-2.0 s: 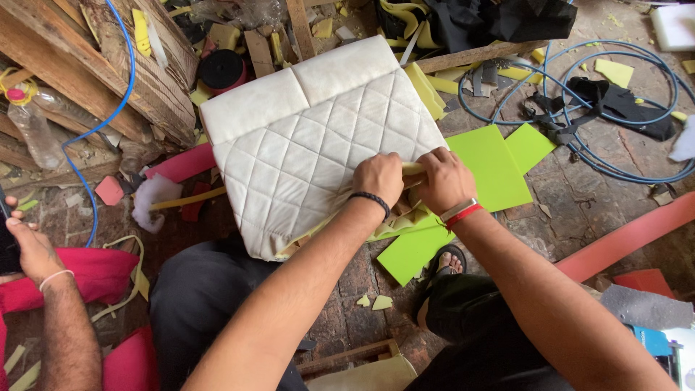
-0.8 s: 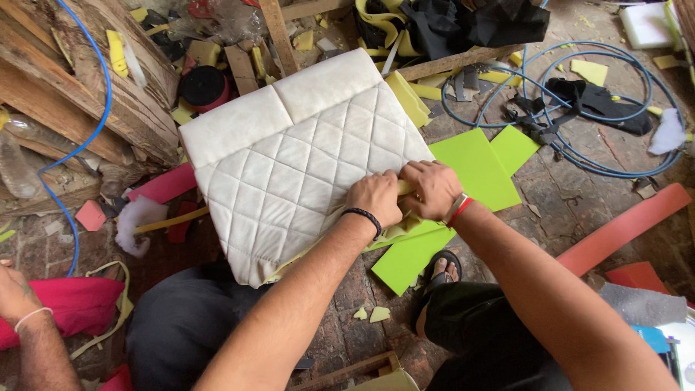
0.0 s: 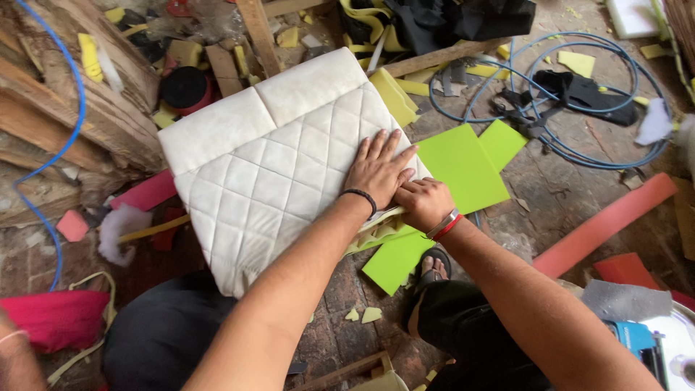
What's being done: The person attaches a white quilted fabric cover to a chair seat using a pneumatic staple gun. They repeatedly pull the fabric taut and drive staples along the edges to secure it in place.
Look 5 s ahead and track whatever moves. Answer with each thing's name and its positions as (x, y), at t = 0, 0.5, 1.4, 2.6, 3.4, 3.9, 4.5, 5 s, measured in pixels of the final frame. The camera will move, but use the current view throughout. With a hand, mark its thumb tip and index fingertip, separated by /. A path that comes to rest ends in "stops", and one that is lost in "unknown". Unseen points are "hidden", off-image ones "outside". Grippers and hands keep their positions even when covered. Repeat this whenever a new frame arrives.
blue pneumatic staple gun: (636, 345) (636, 345) (633, 354) (459, 228) (331, 172) (304, 190) stops
white quilted seat cover: (288, 168) (287, 168) (291, 170) (299, 163) (274, 178) (284, 172) (282, 175) (281, 177)
left hand: (410, 170)/(410, 143) (422, 200)/(426, 156) (415, 197)/(424, 154) (400, 196)/(426, 150) (251, 278)/(229, 224) (269, 274)/(239, 228) (243, 286)/(227, 236) (259, 287)/(213, 234)
right hand: (399, 219)/(401, 200) (436, 199)/(437, 200) (602, 368)/(668, 371) (440, 231)/(442, 221) (336, 181)/(309, 150) (283, 253)/(286, 268) (267, 280)/(275, 298) (267, 281)/(275, 299)

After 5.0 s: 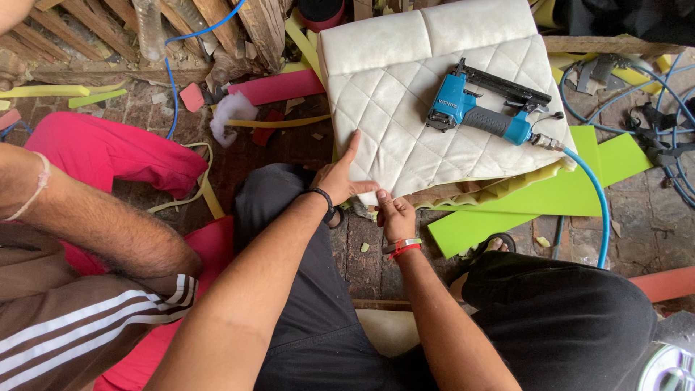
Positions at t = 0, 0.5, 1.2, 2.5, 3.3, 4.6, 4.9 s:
blue pneumatic staple gun: (486, 109) (486, 109) (486, 109) (388, 224) (376, 225) (501, 95) (501, 95)
left hand: (378, 188)/(355, 129) (374, 193)/(365, 136) (371, 194)/(367, 135) (366, 191)/(355, 128) (363, 184)/(363, 128) (440, 178)/(434, 160) (436, 161)/(435, 157)
right hand: (382, 188)/(381, 206) (378, 182)/(374, 203) (476, 144)/(502, 99) (388, 244)/(398, 213) (370, 241)/(381, 211) (471, 166)/(460, 138) (457, 160)/(454, 151)

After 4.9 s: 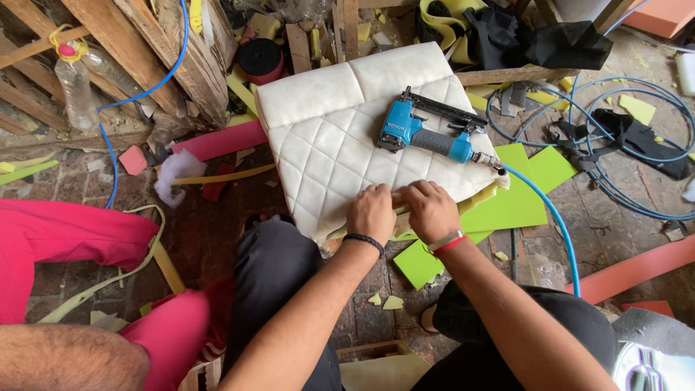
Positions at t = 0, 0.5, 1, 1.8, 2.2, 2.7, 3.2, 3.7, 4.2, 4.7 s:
blue pneumatic staple gun: (429, 130) (429, 130) (429, 130) (429, 130) (429, 130) (427, 130) (426, 254) (420, 245) (415, 248) (489, 169)
left hand: (384, 199)/(383, 196) (402, 223)/(386, 204) (384, 183)/(369, 168) (396, 215)/(403, 173) (391, 209)/(403, 170) (387, 209)/(400, 174) (381, 205)/(400, 172) (382, 202)/(401, 172) (379, 202)/(400, 173) (393, 225)/(397, 173)
right hand: (403, 197)/(399, 189) (398, 219)/(401, 196) (399, 213)/(406, 216) (397, 210)/(405, 214) (427, 198)/(428, 197) (414, 153)/(438, 115) (410, 268)/(422, 259) (404, 262)/(415, 250) (400, 263)/(408, 256) (468, 181)/(476, 181)

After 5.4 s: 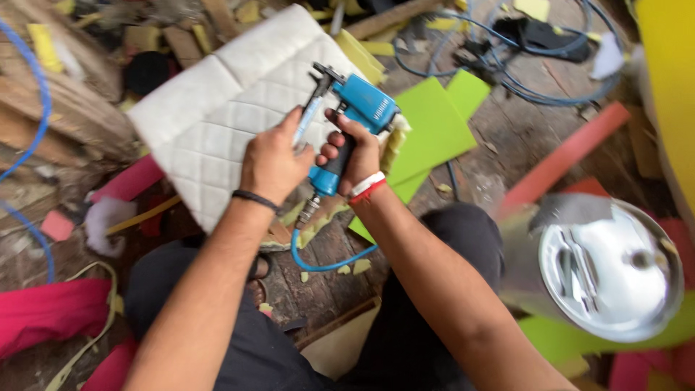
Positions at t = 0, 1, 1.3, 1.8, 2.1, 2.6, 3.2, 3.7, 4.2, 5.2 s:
blue pneumatic staple gun: (342, 128) (386, 180) (375, 189) (366, 198) (372, 203) (363, 217) (344, 174) (357, 163) (351, 165) (301, 194)
strip of metal staples: hidden hidden (572, 288) (572, 288) (605, 293) (373, 214) hidden hidden hidden hidden
left hand: (313, 148)/(299, 108) (345, 239)/(335, 235) (342, 247)/(331, 243) (335, 250)/(325, 246) (339, 251)/(327, 247) (337, 252)/(330, 230) (326, 248)/(318, 243) (276, 192)/(296, 189) (323, 216)/(323, 182) (296, 202)/(324, 216)
right hand: (342, 119)/(328, 114) (564, 286)/(583, 286) (564, 304)/(573, 306) (597, 298)/(600, 295) (627, 292)/(642, 286) (381, 217)/(373, 207) (395, 143)/(392, 150) (390, 136)/(379, 154) (407, 130)/(391, 144) (329, 174)/(329, 191)

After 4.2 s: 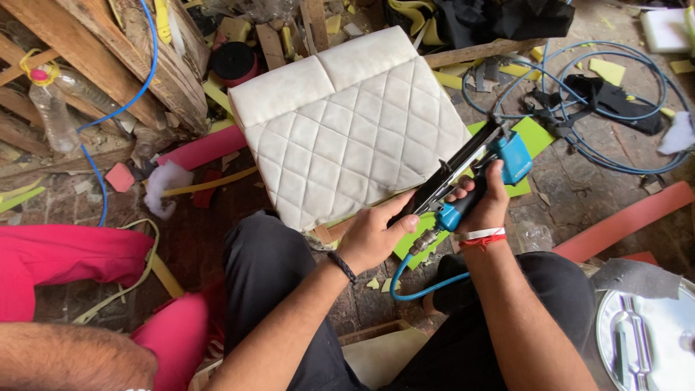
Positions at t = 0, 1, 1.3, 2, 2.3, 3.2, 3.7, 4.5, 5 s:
blue pneumatic staple gun: (472, 179) (416, 195) (411, 156) (363, 95) stops
white quilted seat cover: (347, 130) (347, 130) (347, 130) (339, 126) (340, 129) (345, 126) (339, 116) stops
smartphone in a dark case: hidden hidden hidden (149, 110) (149, 110) (149, 110) (270, 139) (361, 90) (356, 90)
left hand: (415, 221)/(416, 191) (381, 203)/(403, 223) (379, 189)/(379, 181) (365, 203)/(362, 178) (361, 204)/(359, 183) (359, 194)/(360, 187) (372, 190)/(362, 196) (371, 198)/(361, 187) (378, 200)/(361, 186)
right hand: (506, 160)/(482, 170) (421, 184)/(414, 201) (410, 158)/(421, 156) (381, 179)/(374, 161) (366, 201)/(355, 171) (352, 167)/(349, 162) (323, 128)/(315, 145) (400, 117)/(381, 97) (409, 102)/(362, 99)

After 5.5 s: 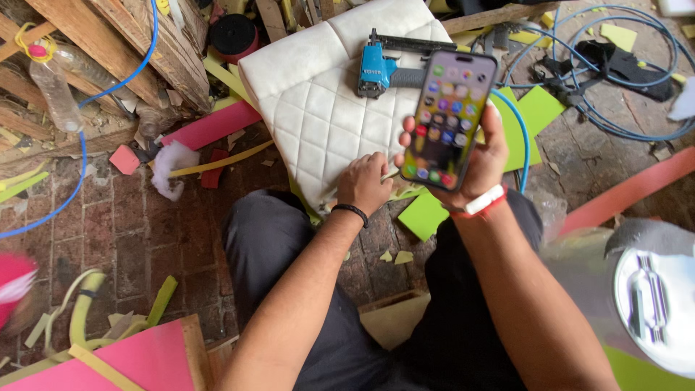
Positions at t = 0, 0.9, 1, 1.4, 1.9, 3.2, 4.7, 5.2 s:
blue pneumatic staple gun: (396, 67) (396, 67) (396, 67) (396, 67) (396, 67) (396, 67) (396, 67) (414, 63)
white quilted seat cover: (347, 103) (330, 261) (330, 261) (330, 261) (330, 261) (361, 87) stops
smartphone in a dark case: (447, 119) outside outside outside outside hidden hidden hidden
left hand: (390, 176)/(385, 172) outside outside outside outside (379, 148)/(377, 150) (383, 152)/(400, 113) (390, 157)/(395, 116)
right hand: (494, 101)/(426, 98) outside outside outside outside (406, 143)/(401, 137) (418, 134)/(417, 129) (401, 94)/(415, 58)

